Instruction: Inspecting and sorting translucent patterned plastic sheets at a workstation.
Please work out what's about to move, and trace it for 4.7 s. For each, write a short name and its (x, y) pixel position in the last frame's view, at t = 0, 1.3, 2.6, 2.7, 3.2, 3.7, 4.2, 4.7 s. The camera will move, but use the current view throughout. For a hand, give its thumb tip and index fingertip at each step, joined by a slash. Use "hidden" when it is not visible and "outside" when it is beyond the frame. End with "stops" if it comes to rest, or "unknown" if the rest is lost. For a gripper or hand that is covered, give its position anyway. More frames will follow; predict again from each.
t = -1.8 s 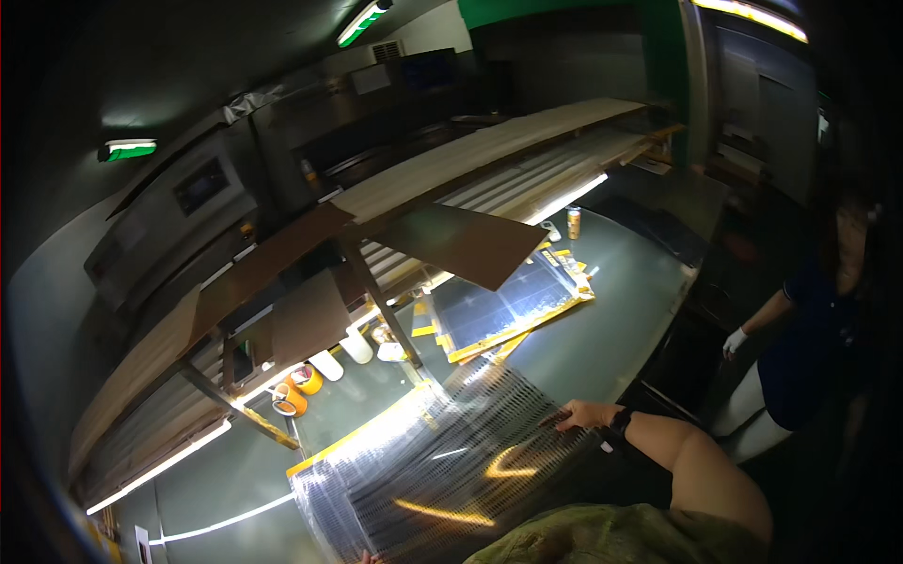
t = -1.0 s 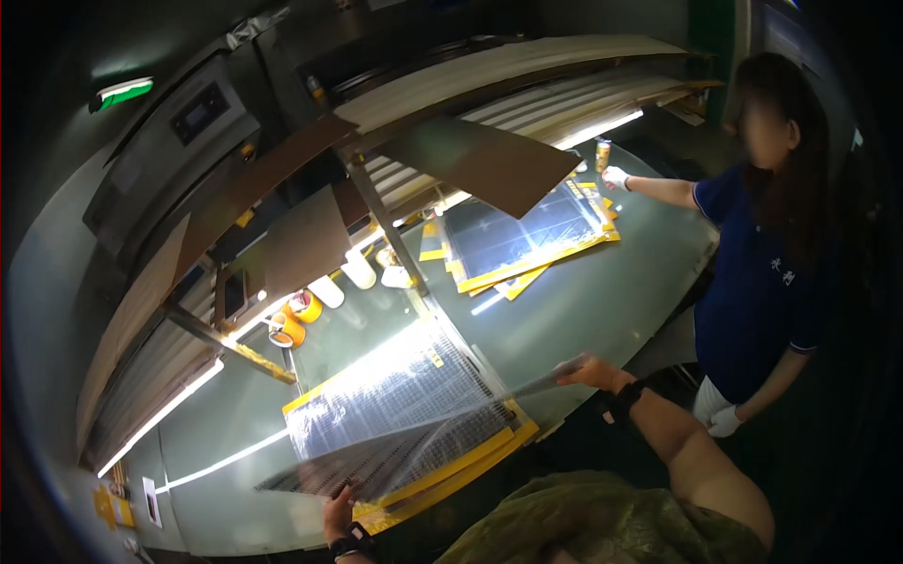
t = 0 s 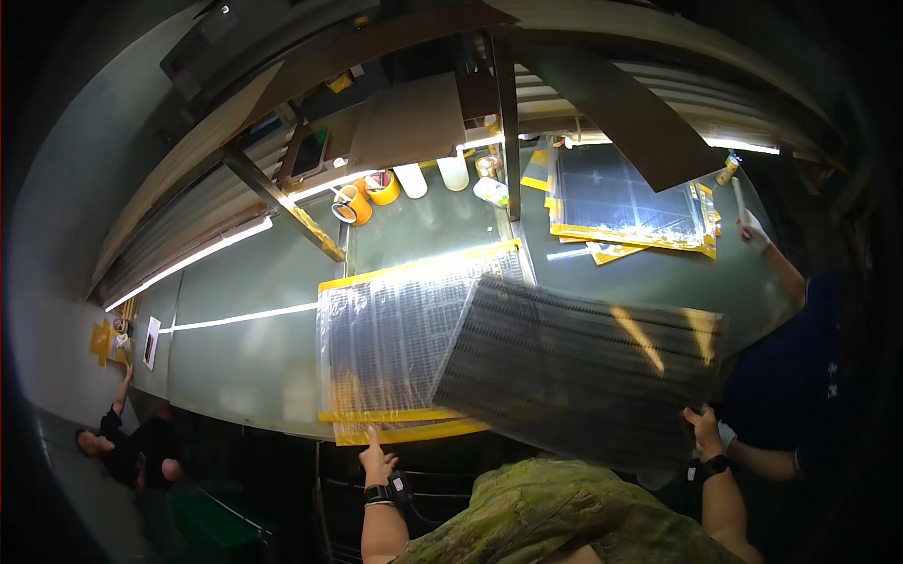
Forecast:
translucent black-patterned plastic sheet: (581, 374) (560, 370) (552, 384) (552, 382) (554, 377) (553, 377) (553, 376) (547, 381)
left hand: (371, 426)/(372, 435) (460, 417)/(475, 426) (442, 448)/(449, 458) (441, 448)/(448, 458) (443, 444)/(451, 455) (443, 443)/(452, 453) (443, 442)/(452, 453) (437, 439)/(445, 450)
right hand: (684, 409)/(682, 402) (671, 393)/(664, 386) (659, 401)/(655, 402) (659, 401)/(656, 402) (659, 397)/(654, 397) (659, 399)/(655, 399) (659, 399)/(654, 399) (647, 405)/(640, 400)

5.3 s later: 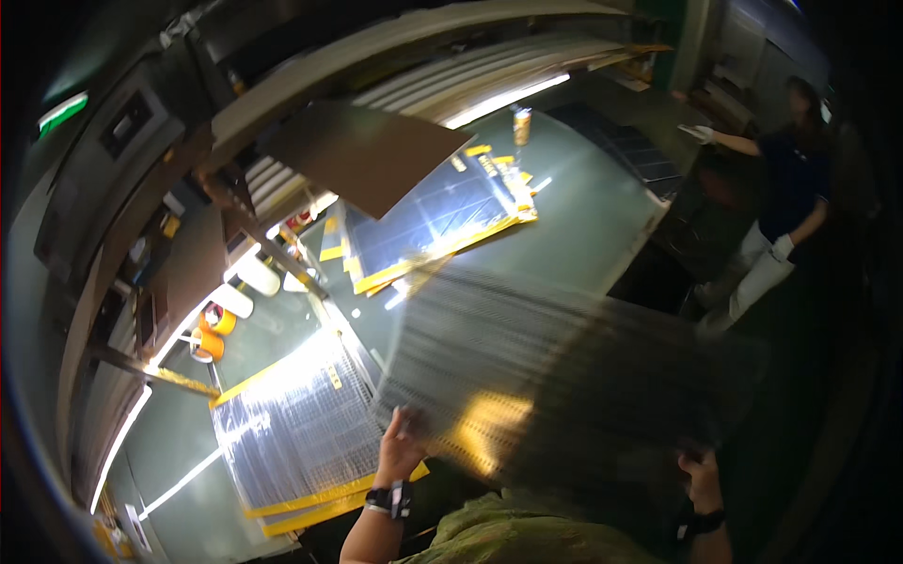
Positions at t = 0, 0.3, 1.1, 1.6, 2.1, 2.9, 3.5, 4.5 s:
translucent black-patterned plastic sheet: (557, 388) (676, 414) (764, 430) (785, 432) (827, 363) (838, 263) (832, 200) (803, 143)
left hand: (393, 416)/(409, 416) (560, 394)/(562, 398) (570, 417)/(563, 413) (735, 322)/(730, 327) (729, 404)/(726, 403) (823, 237)/(822, 224) (824, 184)/(820, 179) (794, 139)/(795, 139)
right hand: (682, 458)/(683, 445) (713, 515)/(716, 505) (774, 429)/(770, 430) (783, 475)/(779, 477) (835, 392)/(834, 392) (849, 289)/(848, 289) (842, 207)/(840, 205) (810, 146)/(808, 143)

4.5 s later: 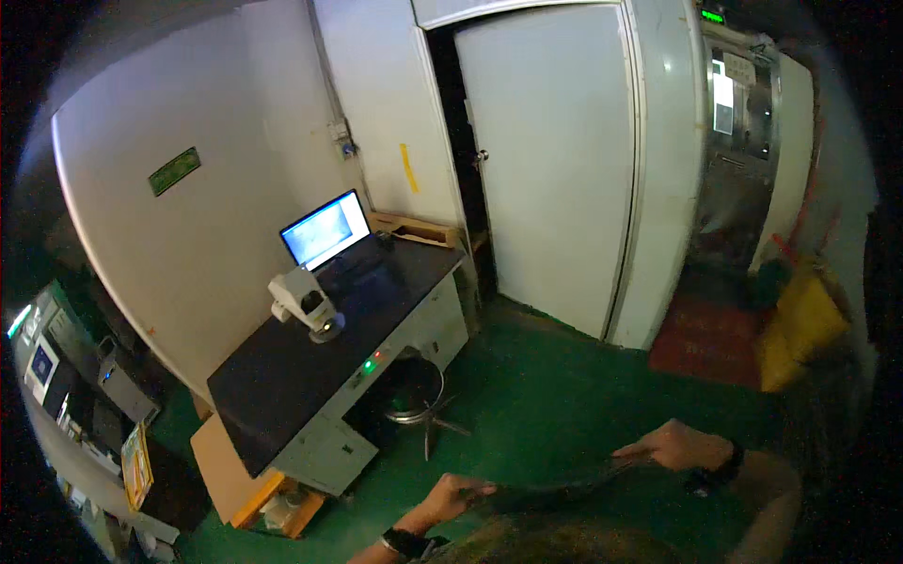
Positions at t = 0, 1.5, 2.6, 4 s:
translucent black-patterned plastic sheet: (553, 493) (498, 245) (510, 211) (523, 250)
white door with metal knob: (550, 169) (550, 140) (566, 145) hidden
left hand: (480, 494)/(492, 487) (479, 257)/(479, 256) (497, 217)/(495, 220) (539, 261)/(537, 267)
right hand: (640, 460)/(614, 458) (524, 147)/(521, 143) (517, 151)/(517, 151) (504, 198)/(502, 200)

